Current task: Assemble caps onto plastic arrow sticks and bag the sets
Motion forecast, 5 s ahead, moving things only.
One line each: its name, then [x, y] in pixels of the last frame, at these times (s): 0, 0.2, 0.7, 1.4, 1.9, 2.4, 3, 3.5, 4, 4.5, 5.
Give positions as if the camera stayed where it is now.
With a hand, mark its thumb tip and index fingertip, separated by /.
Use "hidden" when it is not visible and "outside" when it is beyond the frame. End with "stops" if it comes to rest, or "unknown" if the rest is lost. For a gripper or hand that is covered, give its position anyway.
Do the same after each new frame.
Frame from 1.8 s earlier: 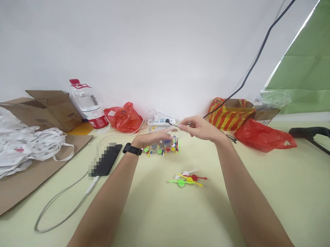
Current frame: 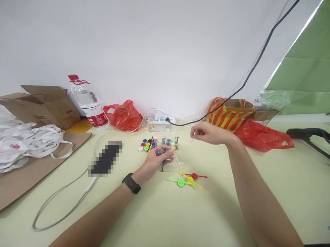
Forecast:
clear plastic bag: [170, 158] [173, 159] [174, 160] [174, 160] [172, 160] [172, 153] [165, 150] [165, 152] [167, 152] [169, 155] [171, 156]
blue capped arrow: [159, 152] [163, 155] [164, 158] [165, 159] [163, 157] [166, 154] [158, 153] [158, 154] [160, 156] [162, 159] [164, 160]
white capped arrow: [193, 139] [191, 125] [179, 124] [178, 136] [173, 144] [174, 149] [167, 149] [167, 151] [167, 152] [169, 155] [170, 157]
red capped arrow: [194, 176] [194, 176] [194, 176] [194, 176] [194, 176] [194, 176] [194, 176] [194, 176] [196, 174] [184, 139] [175, 139]
left hand: [174, 152]/[171, 151] [177, 156]/[174, 153] [179, 162]/[175, 154] [181, 165]/[177, 153] [178, 158]/[173, 150] [179, 163]/[178, 152] [174, 153]/[171, 150] [174, 154]/[171, 149] [176, 159]/[174, 150] [179, 162]/[176, 152] [181, 164]/[179, 154]
right hand: [195, 139]/[194, 140] [195, 123]/[192, 125] [186, 125]/[183, 126] [182, 133]/[176, 131] [173, 137]/[174, 138] [177, 138]/[176, 140] [193, 156]/[196, 154] [194, 186]/[190, 179] [193, 183]/[188, 180] [191, 132]/[189, 129] [179, 136]/[174, 136]

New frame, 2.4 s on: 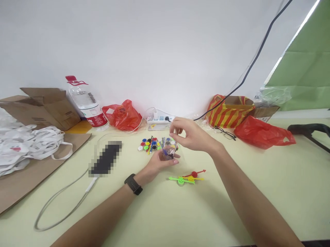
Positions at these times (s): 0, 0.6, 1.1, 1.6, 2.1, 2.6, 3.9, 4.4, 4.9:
clear plastic bag: [171, 152] [164, 149] [164, 151] [166, 151] [168, 154] [169, 155] [167, 153] [168, 155] [169, 156]
blue capped arrow: [165, 153] [157, 152] [157, 153] [159, 156] [161, 158] [163, 159] [161, 157] [163, 159] [165, 160]
white capped arrow: [173, 148] [165, 148] [165, 150] [166, 151] [167, 154] [168, 156] [167, 152] [168, 155] [169, 155]
red capped arrow: [194, 174] [194, 174] [194, 174] [196, 173] [182, 137] [173, 138] [170, 152] [172, 156] [173, 158]
yellow capped arrow: [191, 179] [191, 179] [191, 179] [191, 179] [191, 179] [191, 179] [188, 179] [177, 130] [176, 134]
left hand: [178, 162]/[176, 151] [173, 152]/[170, 149] [173, 153]/[170, 148] [175, 158]/[173, 149] [178, 161]/[175, 151] [180, 162]/[178, 153] [177, 158]/[173, 155] [178, 160]/[174, 157] [179, 161]/[176, 158]
right hand: [175, 136]/[174, 139] [192, 154]/[195, 153] [193, 185]/[189, 178] [192, 182]/[187, 178] [189, 131]/[186, 128] [177, 134]/[172, 135] [187, 174]/[179, 174] [183, 126]/[182, 127] [181, 128]/[177, 132]

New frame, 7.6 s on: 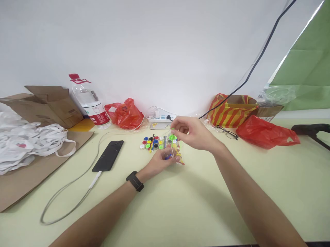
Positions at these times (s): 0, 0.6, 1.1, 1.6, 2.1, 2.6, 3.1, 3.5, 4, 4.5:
clear plastic bag: [174, 153] [174, 155] [175, 162] [178, 166] [177, 167] [179, 168] [178, 172] [180, 172] [179, 171] [181, 174]
blue capped arrow: [168, 156] [168, 157] [169, 161] [169, 166] [168, 168] [169, 169] [169, 174] [170, 174] [169, 173] [171, 175]
red capped arrow: [178, 159] [179, 160] [181, 167] [184, 173] [182, 175] [183, 177] [184, 182] [185, 182] [184, 181] [187, 183]
yellow capped arrow: [178, 154] [179, 155] [181, 163] [186, 170] [185, 171] [186, 173] [186, 177] [187, 177] [186, 175] [188, 178]
green capped arrow: [173, 139] [176, 149] [177, 159] [181, 162] [179, 164] [179, 165] [179, 169] stops
left hand: [181, 157]/[181, 159] [182, 158]/[180, 159] [183, 159]/[184, 152] [180, 153]/[181, 156] [177, 156]/[177, 155] [177, 153]/[176, 148] [174, 151]/[174, 150] [174, 153]/[174, 151] [175, 153]/[173, 150] [177, 152]/[177, 147]
right hand: [174, 133]/[173, 132] [177, 138]/[183, 145] [191, 135]/[185, 137] [186, 148]/[185, 155] [187, 148]/[185, 156] [188, 148]/[186, 150] [186, 152]/[187, 155] [189, 153]/[186, 153] [191, 151]/[192, 150] [182, 156]/[183, 159]

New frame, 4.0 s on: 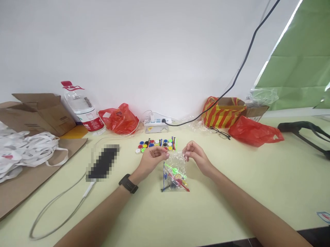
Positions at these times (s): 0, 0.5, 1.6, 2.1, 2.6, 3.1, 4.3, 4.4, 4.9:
left hand: [171, 156]/[168, 153] [172, 154]/[172, 149] [169, 155]/[168, 158] [172, 161]/[171, 160] [171, 156]/[171, 155] [173, 158]/[173, 161] [171, 156]/[169, 154] [171, 157]/[170, 154] [173, 159]/[174, 159]
right hand: [185, 153]/[186, 152] [177, 158]/[178, 162] [179, 160]/[180, 161] [181, 158]/[180, 160] [180, 159]/[180, 160] [180, 157]/[180, 160] [183, 156]/[180, 155] [181, 156]/[178, 152] [177, 159]/[177, 161]

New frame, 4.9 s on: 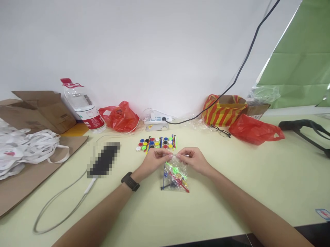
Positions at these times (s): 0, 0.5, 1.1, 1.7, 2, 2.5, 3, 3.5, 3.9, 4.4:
clear plastic bag: [174, 174] [175, 168] [177, 169] [178, 167] [177, 168] [181, 171] [185, 176] [207, 145] [225, 148] [235, 146]
blue capped arrow: [166, 175] [165, 170] [168, 170] [168, 169] [169, 168] [172, 172] [175, 176] [201, 141] hidden hidden
red capped arrow: [179, 183] [180, 176] [182, 175] [183, 172] [182, 174] [187, 176] [191, 181] [209, 152] hidden hidden
yellow capped arrow: [180, 178] [180, 172] [181, 170] [182, 169] [182, 170] [186, 172] [190, 175] hidden hidden hidden
green capped arrow: [175, 170] [175, 165] [176, 164] [177, 163] [177, 164] [181, 167] [185, 170] [209, 144] hidden hidden
left hand: [173, 157]/[174, 157] [168, 153]/[169, 152] [172, 156]/[172, 154] [172, 156]/[170, 155] [174, 156]/[175, 153] [177, 158]/[175, 162] [179, 162]/[177, 166] [176, 161]/[177, 163] [176, 163]/[177, 164] [172, 160]/[175, 160]
right hand: [177, 157]/[177, 159] [183, 154]/[179, 153] [179, 155]/[176, 153] [184, 154]/[179, 155] [177, 155]/[177, 159] [182, 158]/[183, 161] [181, 161]/[182, 165] [211, 137]/[211, 141] [210, 148]/[207, 149] [216, 145]/[215, 145]

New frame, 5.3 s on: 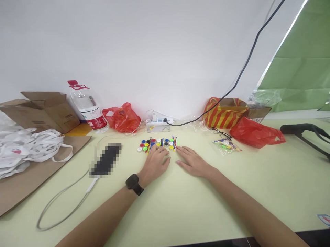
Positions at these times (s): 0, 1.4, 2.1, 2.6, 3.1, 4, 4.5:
red round cap: [171, 143] [171, 143] [171, 143] [181, 168] [177, 167] [173, 161] [172, 157]
red arrow stick: [175, 142] [176, 144] [178, 147] [182, 152] [181, 149] [176, 159] [176, 158]
left hand: [169, 157]/[171, 156] [179, 165]/[183, 154] [179, 164]/[182, 154] [181, 171]/[184, 171] [179, 172]/[179, 167] [179, 165]/[180, 162] [178, 161]/[177, 160]
right hand: [178, 163]/[175, 149] [181, 160]/[177, 158] [183, 155]/[178, 153] [185, 151]/[182, 153] [186, 151]/[185, 153] [178, 161]/[175, 160] [177, 159]/[179, 162]

